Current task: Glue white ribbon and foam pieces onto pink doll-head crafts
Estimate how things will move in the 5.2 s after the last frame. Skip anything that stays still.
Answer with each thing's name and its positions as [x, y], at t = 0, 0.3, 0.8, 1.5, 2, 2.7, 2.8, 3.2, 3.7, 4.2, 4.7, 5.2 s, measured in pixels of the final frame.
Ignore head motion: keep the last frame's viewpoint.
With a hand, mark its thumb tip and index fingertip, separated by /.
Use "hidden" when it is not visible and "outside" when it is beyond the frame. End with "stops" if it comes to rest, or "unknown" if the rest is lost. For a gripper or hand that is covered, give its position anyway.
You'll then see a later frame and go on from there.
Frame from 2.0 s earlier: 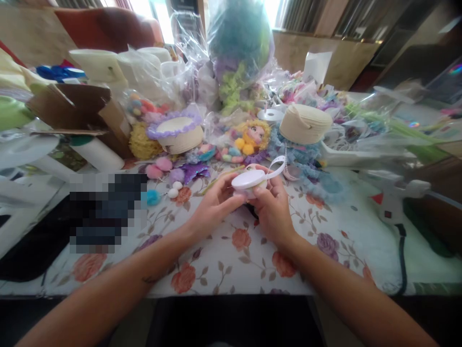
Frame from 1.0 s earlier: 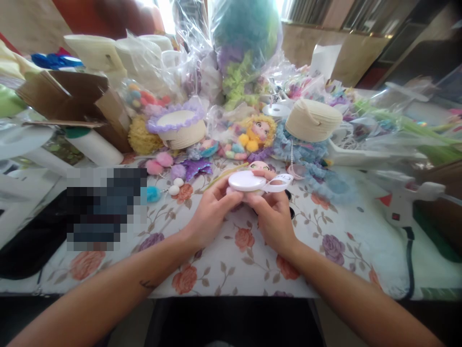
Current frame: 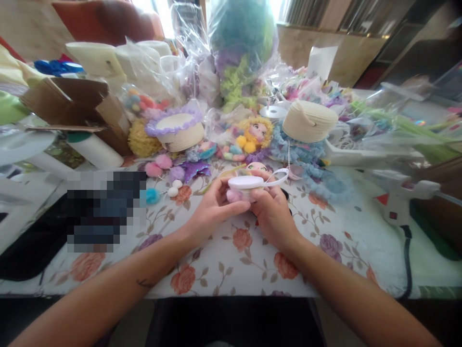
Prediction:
pink doll head with white ribbon loop: [245, 187] [245, 188] [246, 187] [297, 165] [293, 166] [288, 169] [288, 169] [258, 188] [252, 189] stops
black scissors: [258, 204] [258, 204] [258, 204] [258, 204] [258, 204] [263, 192] [263, 192] hidden hidden hidden hidden hidden
left hand: [250, 200]/[242, 180] [244, 195]/[236, 170] [210, 163]/[212, 165] [253, 206]/[252, 217] unknown
right hand: [250, 190]/[255, 168] [249, 190]/[253, 170] [255, 185]/[255, 169] [313, 160]/[307, 158] [307, 164]/[304, 159] [300, 166]/[297, 161] [300, 166]/[297, 161] [263, 191]/[260, 173] [256, 193]/[257, 180] [255, 193]/[255, 181] [256, 196]/[256, 184] [254, 194]/[257, 181]

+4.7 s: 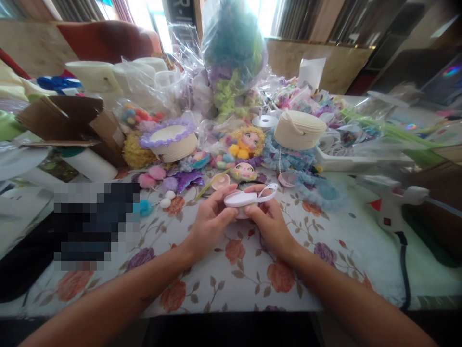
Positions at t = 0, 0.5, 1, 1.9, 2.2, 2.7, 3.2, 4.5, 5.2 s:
left hand: [239, 207]/[238, 186] [241, 206]/[240, 187] [239, 206]/[236, 185] [239, 206]/[235, 181] [235, 202]/[230, 177] [234, 201]/[231, 180] [235, 202]/[235, 180] [239, 205]/[245, 192] [240, 207]/[246, 192]
right hand: [246, 206]/[247, 194] [243, 204]/[247, 191] [245, 203]/[246, 191] [247, 204]/[248, 190] [249, 198]/[246, 186] [248, 197]/[246, 187] [249, 197]/[248, 187] [244, 204]/[246, 192] [242, 206]/[242, 191]

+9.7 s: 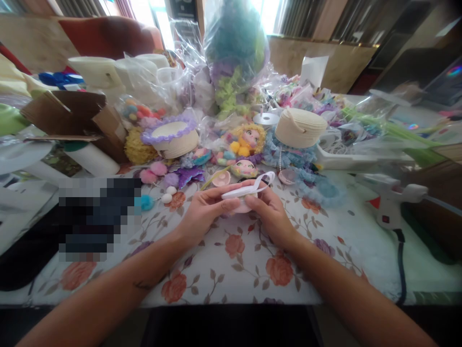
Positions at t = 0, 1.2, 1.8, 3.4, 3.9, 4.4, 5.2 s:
pink doll head with white ribbon loop: [240, 198] [239, 193] [233, 200] hidden [263, 173] [267, 173] [269, 172]
left hand: [241, 201]/[243, 186] [226, 179]/[239, 180] [250, 208]/[239, 184] [302, 244]/[305, 230] [320, 239]/[317, 224] [326, 249]/[320, 237] [314, 234]/[316, 219]
right hand: [247, 197]/[242, 186] [240, 202]/[242, 185] [238, 211]/[234, 198] unknown

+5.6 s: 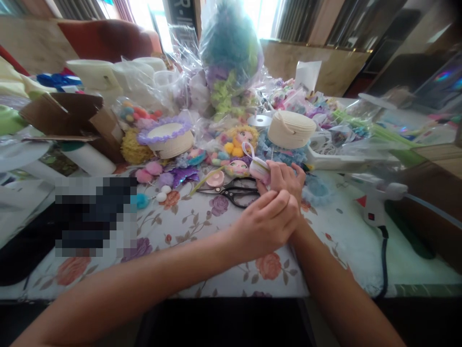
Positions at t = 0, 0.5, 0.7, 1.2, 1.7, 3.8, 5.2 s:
pink doll head with white ribbon loop: [261, 171] [261, 170] [260, 172] [261, 172] [257, 164] [246, 176] [285, 161]
black scissors: [233, 192] [233, 192] [233, 192] [233, 192] [233, 192] [233, 192] [262, 196]
left hand: [294, 222]/[299, 211] [293, 227]/[299, 214] [306, 245]/[306, 235] [306, 251]/[310, 239] [296, 187]/[299, 191] [310, 220]/[299, 225] [268, 213]/[267, 204]
right hand: [261, 175]/[263, 163] [259, 176]/[264, 164] [259, 177]/[264, 165] [259, 177]/[265, 164] [268, 180]/[274, 159] [250, 183]/[248, 172] [288, 160]/[293, 157]

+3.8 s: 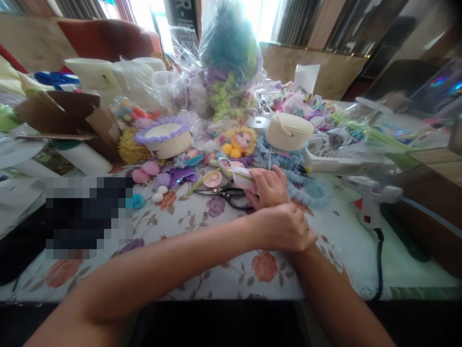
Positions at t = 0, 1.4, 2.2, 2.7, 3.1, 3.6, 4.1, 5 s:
pink doll head with white ribbon loop: [244, 177] [283, 163] [279, 165] [293, 160] [289, 161] [285, 163] [266, 171] [256, 178]
pink doll head with yellow-green ribbon: [236, 170] [236, 170] [236, 170] [244, 170] [245, 173] [228, 190] [223, 193] [186, 186]
black scissors: [230, 195] [259, 197] [270, 193] [268, 190] [268, 190] [268, 190] [268, 190] hidden
left hand: [307, 223]/[296, 228] [265, 215]/[265, 206] [277, 200]/[275, 193] [248, 170]/[248, 166] [250, 177]/[241, 165] [239, 158]/[234, 154] [233, 174]/[231, 168] [184, 171]/[198, 174]
right hand: [248, 185]/[246, 174] [285, 163]/[291, 160] [281, 165]/[286, 163] [298, 161]/[302, 160] [293, 161]/[296, 159] [291, 161]/[292, 161] [272, 169]/[272, 169] [264, 172]/[257, 171]

